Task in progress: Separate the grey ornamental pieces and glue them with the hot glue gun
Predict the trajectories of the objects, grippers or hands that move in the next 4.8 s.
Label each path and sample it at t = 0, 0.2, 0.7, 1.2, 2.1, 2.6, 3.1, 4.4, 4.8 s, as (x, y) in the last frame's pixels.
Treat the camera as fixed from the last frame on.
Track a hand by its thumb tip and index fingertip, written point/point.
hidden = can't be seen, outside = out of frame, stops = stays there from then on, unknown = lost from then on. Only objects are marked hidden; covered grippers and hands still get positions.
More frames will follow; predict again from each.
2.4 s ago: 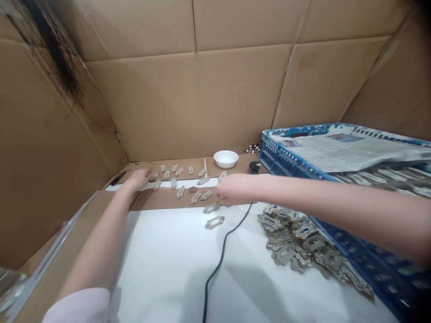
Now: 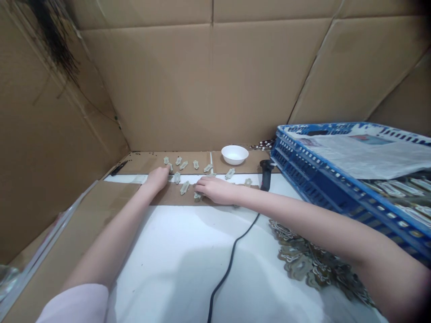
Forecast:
bunch of grey and gold ornamental pieces: (199, 194) (201, 196) (200, 188) (200, 192) (211, 182) (215, 178) (216, 178) (212, 194) (211, 179)
small stack of grey ornamental pieces: (169, 175) (173, 180) (170, 178) (167, 178) (172, 175) (165, 166) (169, 167) (162, 167) (159, 163)
left hand: (169, 175)/(169, 174) (174, 182)/(171, 178) (170, 181)/(167, 177) (164, 181)/(165, 180) (176, 171)/(176, 171) (170, 166)/(169, 161) (174, 157)/(172, 155) (167, 168)/(167, 164) (165, 164)/(166, 154)
right hand: (205, 196)/(197, 194) (206, 197)/(198, 196) (205, 192)/(202, 189) (206, 195)/(198, 193) (209, 188)/(207, 183) (213, 187)/(211, 178) (217, 188)/(217, 182) (217, 199)/(210, 194) (208, 184)/(210, 183)

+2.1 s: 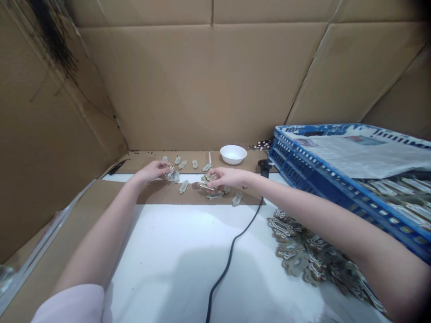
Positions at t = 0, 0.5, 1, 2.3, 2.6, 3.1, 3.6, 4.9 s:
bunch of grey and gold ornamental pieces: (210, 180) (213, 176) (215, 177) (210, 193) (208, 178) (226, 157) outside hidden
small stack of grey ornamental pieces: (171, 174) (164, 165) (167, 167) (160, 166) (158, 162) hidden hidden outside
left hand: (175, 170)/(175, 170) (169, 165)/(168, 160) (173, 157)/(170, 154) (166, 167)/(165, 163) (163, 163)/(165, 153) (175, 165)/(172, 163) (199, 132)/(196, 131) outside
right hand: (208, 187)/(206, 182) (212, 186)/(210, 178) (215, 186)/(215, 181) (215, 198)/(209, 193) (206, 183)/(208, 182) (218, 153)/(219, 164) outside outside

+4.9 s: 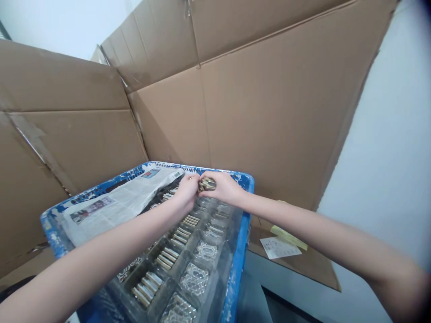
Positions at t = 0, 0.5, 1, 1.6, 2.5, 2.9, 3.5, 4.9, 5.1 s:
bunch of grey and gold ornamental pieces: (207, 184) (213, 177) (213, 180) (214, 181) (209, 191) (220, 178) stops
small stack of grey ornamental pieces: (199, 186) (202, 182) (203, 189) (202, 190) (202, 201) (198, 211) stops
left hand: (205, 176)/(205, 176) (202, 177)/(204, 179) (204, 180)/(207, 189) (204, 185)/(203, 191) (202, 195)/(200, 205) (204, 191)/(201, 198) (201, 208)/(203, 210) (201, 206)/(202, 209) (197, 208)/(203, 210)
right hand: (200, 194)/(196, 182) (207, 185)/(207, 180) (208, 190)/(206, 185) (210, 190)/(206, 185) (206, 202)/(204, 197) (215, 187)/(214, 183) (214, 190)/(213, 185) (216, 186)/(217, 182) (213, 188)/(213, 185)

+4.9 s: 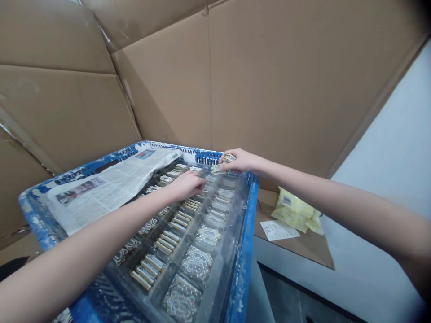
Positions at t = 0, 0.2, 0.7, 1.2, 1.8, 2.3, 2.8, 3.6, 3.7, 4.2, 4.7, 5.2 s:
bunch of grey and gold ornamental pieces: (226, 161) (223, 162) (218, 164) (212, 165) (226, 157) (221, 163) (212, 170) (215, 162) (215, 162) (216, 161) (216, 160) (218, 157)
left hand: (201, 191)/(202, 193) (197, 192)/(202, 194) (195, 190)/(201, 193) (205, 180)/(202, 180) (200, 184)/(196, 186) (200, 189)/(202, 192) (200, 183)/(201, 179) (202, 186)/(202, 187) (200, 186)/(201, 189) (196, 184)/(206, 190) (201, 175)/(207, 175) (200, 174)/(203, 173)
right hand: (219, 169)/(220, 166) (216, 172)/(216, 168) (212, 174)/(212, 170) (205, 176)/(204, 171) (221, 166)/(219, 161) (218, 175)/(221, 172) (209, 183)/(209, 175) (209, 173)/(211, 166) (210, 171)/(211, 166) (215, 172)/(215, 169) (214, 170)/(215, 167) (213, 166)/(215, 167)

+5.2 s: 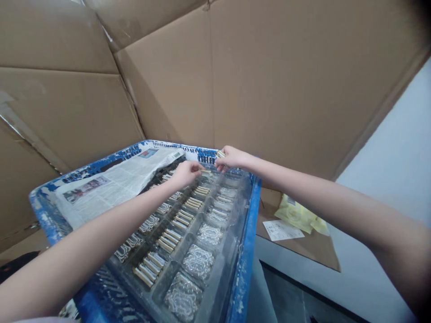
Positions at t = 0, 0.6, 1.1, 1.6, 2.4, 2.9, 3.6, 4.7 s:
bunch of grey and gold ornamental pieces: (220, 156) (215, 161) (211, 163) (212, 164) (210, 167) (207, 181) stops
left hand: (202, 173)/(205, 172) (205, 181)/(207, 185) (204, 170)/(204, 169) (204, 178)/(209, 179) (205, 173)/(206, 164) (206, 176)/(206, 179) (206, 179)/(209, 182) (196, 168)/(200, 170)
right hand: (215, 165)/(217, 166) (213, 172)/(216, 169) (205, 167)/(207, 172) (210, 170)/(214, 173) (212, 166)/(209, 172) (212, 157)/(218, 168) (217, 169)/(214, 169) (211, 172)/(208, 174)

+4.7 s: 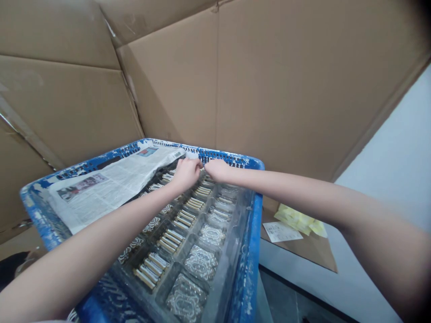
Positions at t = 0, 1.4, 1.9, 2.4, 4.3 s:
left hand: (198, 168)/(202, 170) (110, 136)/(120, 142) unknown

